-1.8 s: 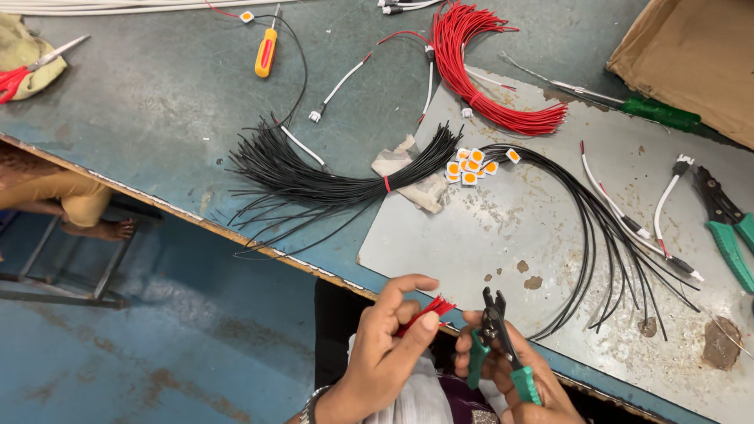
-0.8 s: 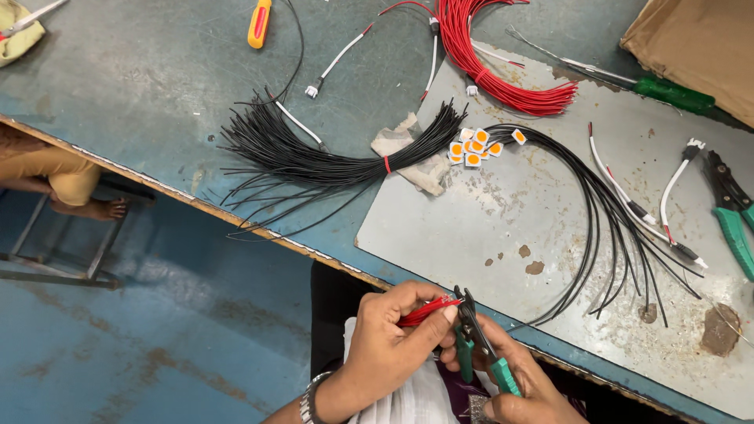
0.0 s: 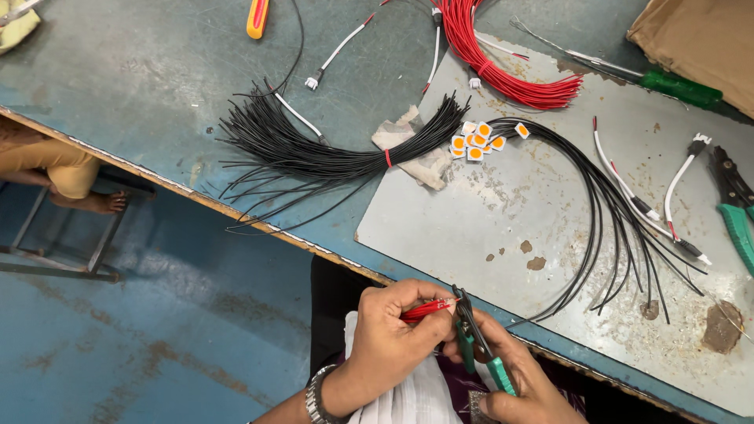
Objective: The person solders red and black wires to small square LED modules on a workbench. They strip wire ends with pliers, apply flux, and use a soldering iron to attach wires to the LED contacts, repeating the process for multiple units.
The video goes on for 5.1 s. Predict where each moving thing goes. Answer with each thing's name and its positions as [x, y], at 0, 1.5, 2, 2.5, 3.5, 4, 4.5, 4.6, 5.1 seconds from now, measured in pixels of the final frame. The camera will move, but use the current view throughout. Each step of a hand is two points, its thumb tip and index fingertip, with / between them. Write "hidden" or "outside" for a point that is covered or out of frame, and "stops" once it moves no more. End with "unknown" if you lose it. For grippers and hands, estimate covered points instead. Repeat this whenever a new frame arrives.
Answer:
small bunch of red wires: [424, 311] [405, 280] [410, 280] [435, 289] [466, 292] [483, 297] [481, 299] [486, 301] [485, 305]
green-handled wire stripper: [475, 336] [473, 328] [630, 204] [601, 188] [639, 119] stops
left hand: [444, 311]/[451, 301] [422, 285]/[428, 291] [418, 283]/[428, 295] [430, 292]/[439, 297] [451, 304]/[475, 315] [467, 307]/[469, 340] [474, 312]/[481, 338] [481, 313]/[476, 342] [493, 314]/[500, 303]
right hand: [496, 404]/[460, 314] [481, 378]/[453, 313] [621, 270]/[603, 172] [591, 236]/[584, 151] [526, 316]/[518, 283] [482, 305]/[463, 285] [483, 310]/[481, 280] [488, 309]/[484, 284] [499, 303]/[498, 279]

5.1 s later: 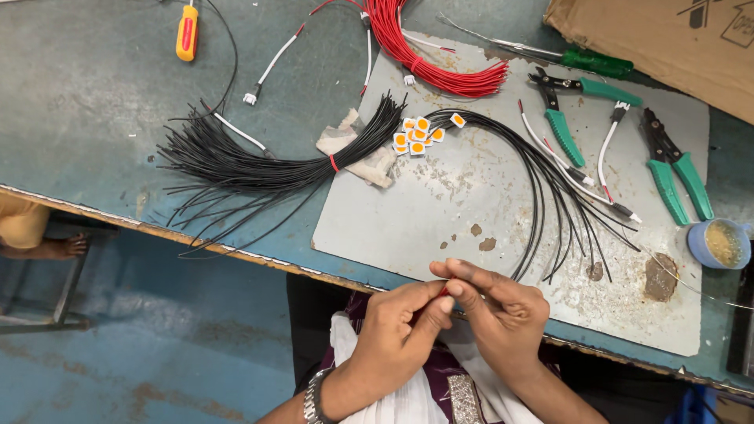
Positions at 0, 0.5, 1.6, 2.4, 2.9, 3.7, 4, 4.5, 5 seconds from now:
small bunch of red wires: [443, 292] [442, 283] [452, 283] [447, 292] [485, 313] [467, 298] [464, 310] [484, 334] [486, 333]
small blue flux cup: [719, 244] [719, 244] [719, 244] [719, 244] [719, 244] [695, 248] [703, 269] [534, 324] [523, 324]
left hand: [448, 299]/[456, 287] [438, 295]/[449, 291] [445, 298]/[450, 303] [447, 306]/[450, 300] [480, 320]/[480, 320] [463, 306]/[464, 310] [455, 320]/[456, 332] [474, 340]/[463, 360] [472, 337]/[444, 358]
right hand: [457, 287]/[454, 265] [445, 292]/[433, 274] [453, 289]/[437, 281] [453, 295]/[437, 283] [587, 288]/[595, 274] [649, 254]/outside [643, 281]/outside [508, 346]/[610, 304] [501, 346]/[609, 309]

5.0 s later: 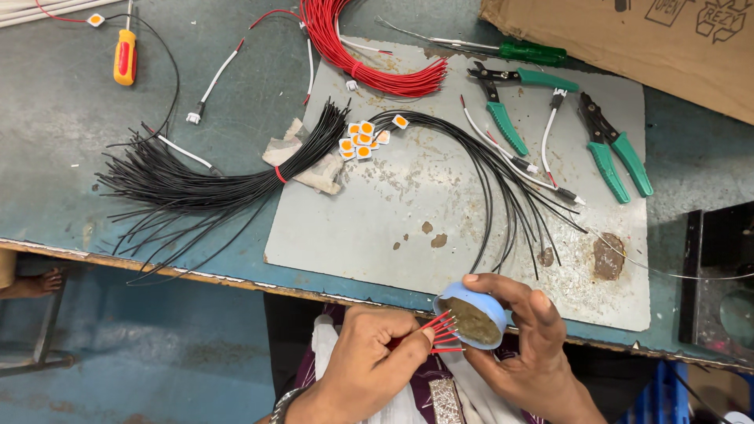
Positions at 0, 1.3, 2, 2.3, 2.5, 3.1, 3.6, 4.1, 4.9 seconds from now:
small bunch of red wires: [438, 330] [437, 322] [432, 331] [434, 331] [435, 332] [438, 333] [432, 337] [420, 328] [417, 326]
small blue flux cup: [471, 317] [479, 297] [473, 311] [470, 317] [469, 318] [480, 310] [490, 304] [480, 306] [469, 312]
left hand: [424, 335]/[399, 358] [425, 325]/[396, 350] [426, 331]/[398, 351] [425, 333]/[401, 353] [425, 333]/[401, 354] [426, 336]/[398, 355] [428, 338]/[419, 350] [422, 328]/[402, 347] [427, 329]/[407, 342]
right hand: [459, 341]/[540, 294] [474, 320]/[549, 272] [466, 331]/[544, 294] [461, 336]/[537, 301] [459, 337]/[534, 302] [477, 324]/[535, 302] [482, 322]/[572, 286] [472, 329]/[556, 286] [466, 334]/[549, 285]

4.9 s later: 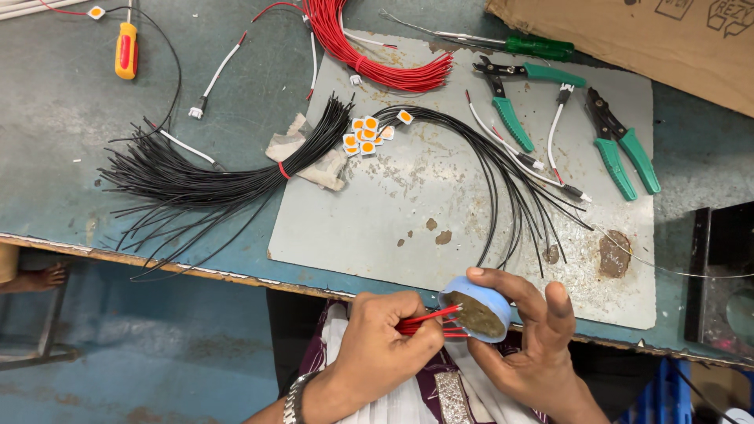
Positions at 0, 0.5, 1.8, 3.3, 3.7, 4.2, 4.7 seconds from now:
small bunch of red wires: [422, 323] [420, 325] [422, 326] [421, 315] [429, 315] [436, 314] [443, 311]
small blue flux cup: [475, 310] [489, 300] [495, 302] [494, 299] [495, 302] [494, 309] [488, 311]
left hand: [431, 326]/[411, 339] [428, 328]/[406, 343] [434, 326]/[408, 344] [438, 316]/[425, 328] [435, 322]/[429, 329] [447, 322]/[428, 332] [452, 322]/[432, 331]
right hand: [471, 331]/[556, 283] [482, 319]/[574, 274] [487, 320]/[583, 276] [486, 320]/[582, 270] [483, 324]/[580, 272] [481, 332]/[579, 281] [479, 335]/[576, 282]

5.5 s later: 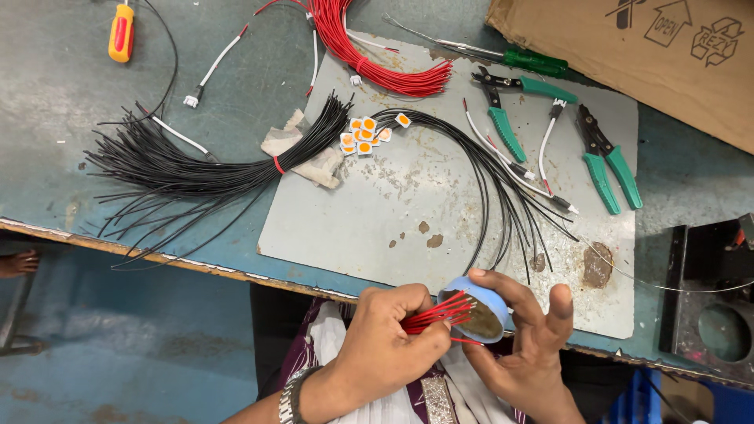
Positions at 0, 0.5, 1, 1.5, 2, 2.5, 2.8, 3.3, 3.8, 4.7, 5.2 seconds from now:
small bunch of red wires: [431, 316] [430, 316] [420, 313] [420, 320] [429, 351] [406, 308] [418, 305] [427, 303] [420, 300] [415, 297] [78, 211]
small blue flux cup: [475, 311] [478, 307] [484, 305] [488, 301] [492, 296] [484, 301] [476, 314] [473, 315] [473, 313] [482, 306] [659, 182]
left hand: [440, 326]/[419, 336] [440, 326]/[417, 337] [430, 321]/[412, 332] [422, 326]/[414, 327] [431, 347]/[421, 332] [425, 316]/[414, 321] [439, 312]/[424, 318] [448, 309]/[426, 318] [443, 308]/[424, 315] [425, 305]/[412, 316] [184, 243]/[167, 252]
right hand: [464, 333]/[560, 287] [464, 330]/[552, 278] [473, 326]/[577, 279] [474, 333]/[587, 251] [478, 330]/[592, 244] [471, 335]/[584, 261] [464, 344]/[570, 274] [459, 345]/[563, 275] [460, 343]/[563, 272] [473, 335]/[579, 262] [628, 212]/[751, 167]

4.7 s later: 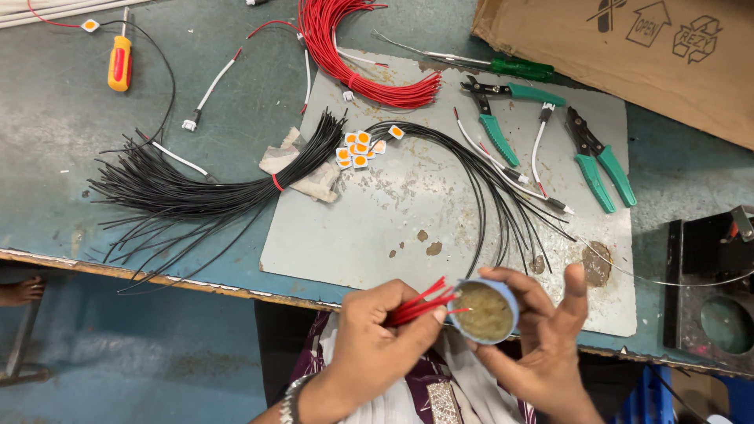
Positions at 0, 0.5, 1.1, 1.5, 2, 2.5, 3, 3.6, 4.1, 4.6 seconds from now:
small bunch of red wires: [417, 306] [86, 242] [255, 238] [255, 240] [244, 225] [286, 235] [289, 234] stops
small blue flux cup: [484, 311] [652, 178] [635, 179] stops
bunch of LED modules with black wires: [450, 144] [450, 144] [450, 144] [450, 149] [503, 185] [511, 203] [510, 206] [513, 210] [521, 212] [521, 212]
left hand: [427, 314]/[415, 325] [188, 267]/[172, 276] [334, 233]/[321, 252] [336, 237]/[325, 256] [358, 223]/[354, 216] [374, 262]/[372, 253] [383, 267]/[380, 256] [388, 270]/[387, 255] stops
right hand: [477, 341]/[576, 263] [623, 209]/[740, 160] [473, 156]/[473, 129] [463, 160]/[430, 128] [491, 204]/[467, 164] [414, 253]/[412, 229] [411, 258]/[411, 238] [414, 260]/[415, 245] [603, 287]/[619, 263] unknown

